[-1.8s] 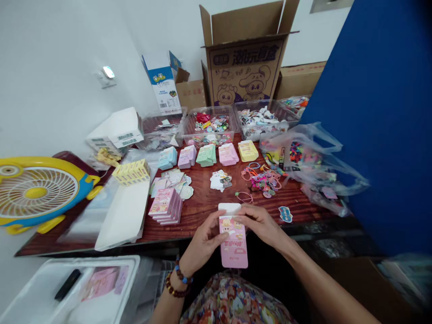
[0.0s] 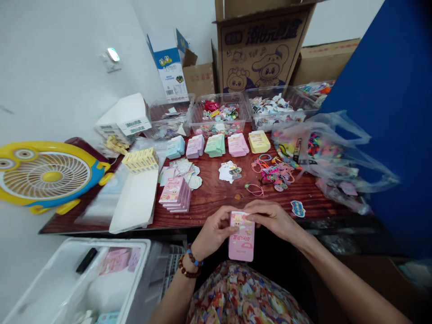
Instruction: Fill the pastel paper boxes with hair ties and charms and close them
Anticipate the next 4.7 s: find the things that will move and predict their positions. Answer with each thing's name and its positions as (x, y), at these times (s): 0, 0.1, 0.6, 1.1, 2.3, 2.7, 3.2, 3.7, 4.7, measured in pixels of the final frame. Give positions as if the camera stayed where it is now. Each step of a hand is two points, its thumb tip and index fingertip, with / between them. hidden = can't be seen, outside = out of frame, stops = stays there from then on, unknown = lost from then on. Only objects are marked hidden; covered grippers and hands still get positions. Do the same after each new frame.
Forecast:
pink paper box: (242, 235) (239, 235) (208, 210) (205, 207) (221, 201) (220, 202) (220, 198) (234, 204) (233, 188)
keychain charm with gold clasp: (236, 173) (236, 173) (236, 173) (236, 173) (236, 173) (234, 172) (242, 173) (236, 177) (242, 186)
left hand: (240, 228)/(239, 212) (236, 226)/(236, 210) (220, 212)/(196, 193) (216, 214)/(198, 197) (223, 213)/(213, 192) (222, 212)/(212, 193) (223, 210)/(213, 193) (236, 220)/(230, 195) (237, 200)/(230, 180)
right hand: (246, 217)/(240, 216) (244, 214)/(241, 213) (203, 192)/(207, 195) (202, 177)/(205, 179) (228, 186)/(226, 190) (237, 172)/(236, 169) (245, 167)/(246, 169) (241, 171)/(241, 170) (243, 176)/(238, 178)

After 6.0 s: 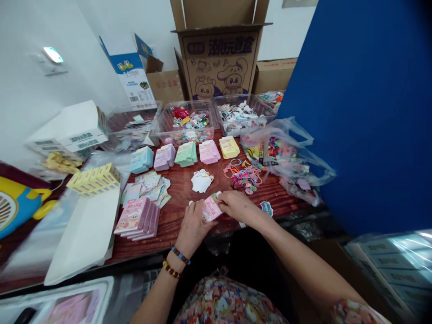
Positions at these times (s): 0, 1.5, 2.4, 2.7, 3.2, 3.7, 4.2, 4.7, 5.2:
pink paper box: (212, 208) (214, 208) (217, 206) (219, 208) (218, 207) (222, 205) (210, 204) (211, 208) (216, 218)
small orange trinket: hidden hidden hidden hidden (273, 149) (228, 195) hidden hidden hidden
left hand: (214, 222)/(206, 201) (220, 218)/(208, 201) (223, 215)/(211, 199) (224, 217)/(213, 200) (223, 216)/(211, 200) (230, 218)/(216, 198) (221, 215)/(204, 202) (223, 220)/(206, 205) (212, 220)/(208, 203)
right hand: (222, 202)/(219, 205) (242, 165)/(243, 167) (276, 151)/(271, 153) (271, 151)/(269, 152) (274, 151)/(272, 153) (230, 195)/(231, 202) (223, 204)/(219, 203) (221, 212)/(217, 204) (223, 211)/(215, 208)

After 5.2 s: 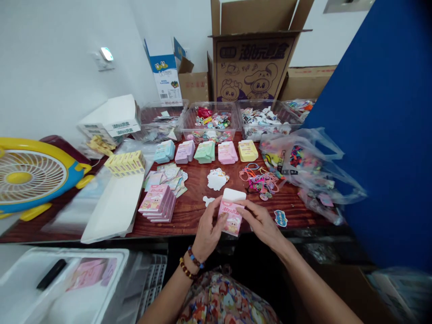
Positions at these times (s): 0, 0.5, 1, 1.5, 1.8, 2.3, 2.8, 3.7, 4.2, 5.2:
pink paper box: (231, 214) (231, 230) (229, 233) (229, 238) (227, 236) (223, 238) (174, 199) (152, 193) stops
pink paper box: hidden hidden hidden hidden hidden (224, 151) (224, 151) (226, 147) (225, 141) (218, 247)
left hand: (227, 215)/(224, 199) (227, 226)/(226, 214) (226, 229)/(218, 216) (228, 234)/(220, 217) (225, 230)/(219, 214) (223, 230)/(224, 219) (181, 214)/(167, 190) (157, 201)/(142, 188) unknown
right hand: (238, 209)/(231, 204) (237, 215)/(236, 218) (233, 210)/(234, 217) (232, 220)/(226, 219) (233, 221)/(221, 217) (232, 225)/(226, 222) (218, 203)/(213, 202) (223, 161)/(225, 159) (236, 150)/(229, 145) (219, 223)/(226, 224)

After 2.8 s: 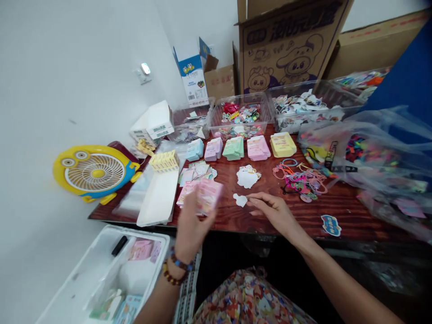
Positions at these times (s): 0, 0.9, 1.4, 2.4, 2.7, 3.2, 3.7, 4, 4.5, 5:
pink paper box: (208, 195) (187, 189) stops
pink paper box: (257, 146) (257, 142) (258, 136) (260, 250) (264, 238) (271, 236) (275, 252) (274, 251) (267, 244) (258, 250)
left hand: (214, 209)/(201, 186) (192, 196)/(178, 184) unknown
right hand: (251, 201)/(245, 200) (253, 158)/(255, 155) (270, 145)/(261, 139) (255, 223)/(262, 225) (259, 216)/(263, 220) (270, 217)/(268, 214) (273, 213)/(266, 217) (268, 220)/(261, 217) (270, 225)/(256, 218) (267, 223)/(263, 221)

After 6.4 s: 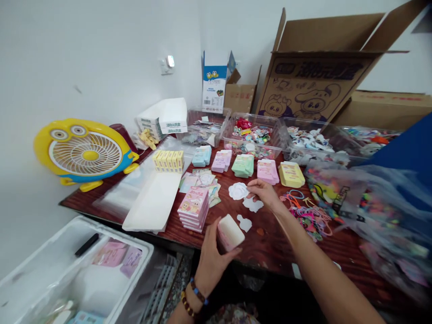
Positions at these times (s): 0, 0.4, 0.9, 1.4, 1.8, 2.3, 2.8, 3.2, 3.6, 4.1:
pink paper box: (229, 233) (238, 232) (227, 229) (244, 232) (258, 237) (264, 235) (284, 235) (279, 233) (275, 237) (292, 250)
white scalloped sticker: (238, 191) (249, 227) hidden hidden hidden hidden hidden hidden hidden hidden
white mouse-shaped cutout: (244, 223) (244, 223) (243, 224) (263, 229) hidden hidden hidden hidden hidden hidden
black hair tie: hidden hidden hidden hidden hidden (309, 198) (312, 223) hidden hidden hidden
left hand: (238, 247)/(221, 218) (242, 248)/(228, 217) (232, 244)/(220, 220) (239, 248)/(237, 223) (251, 250)/(251, 221) (262, 252)/(259, 224) (285, 255)/(276, 225) (279, 251)/(271, 222) (275, 254)/(269, 226) (294, 272)/(288, 235)
right hand: (246, 187)/(249, 186) (258, 221)/(254, 223) (248, 224)/(249, 219) (271, 225)/(271, 227) (281, 229)/(272, 228) (308, 209)/(304, 210) (318, 223)/(315, 224) (322, 227)/(320, 232) (318, 233)/(314, 235) (326, 257)/(311, 251)

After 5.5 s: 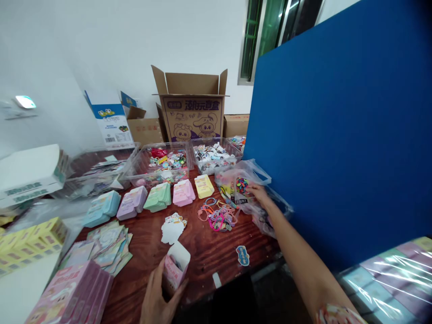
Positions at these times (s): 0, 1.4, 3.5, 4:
pink paper box: (175, 267) (201, 243) (191, 316) outside
left hand: (182, 279)/(167, 258) (202, 264)/(189, 238) (188, 304)/(182, 270) outside/(170, 297)
right hand: (246, 189)/(246, 190) (211, 222)/(210, 227) (195, 274)/(187, 269) (185, 299)/(181, 292)

